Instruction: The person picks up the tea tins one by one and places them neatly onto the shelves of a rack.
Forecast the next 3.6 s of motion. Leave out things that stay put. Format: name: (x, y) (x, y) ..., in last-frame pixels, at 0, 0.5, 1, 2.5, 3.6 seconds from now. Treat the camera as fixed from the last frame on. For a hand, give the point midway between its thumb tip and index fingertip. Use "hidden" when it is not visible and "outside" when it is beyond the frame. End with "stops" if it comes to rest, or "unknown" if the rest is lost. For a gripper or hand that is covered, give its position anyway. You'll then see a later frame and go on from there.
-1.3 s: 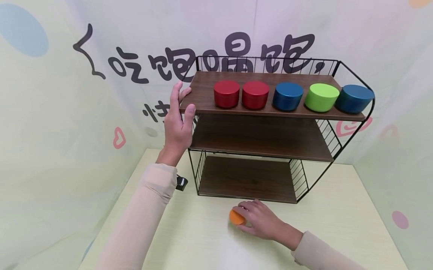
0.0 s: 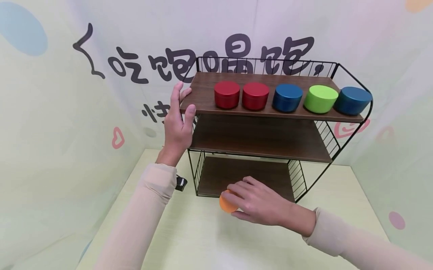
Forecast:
orange tea tin: (229, 202) (227, 191) (221, 162) (197, 95) (199, 91)
right hand: (222, 205) (219, 194) (213, 167) (186, 97) (190, 91)

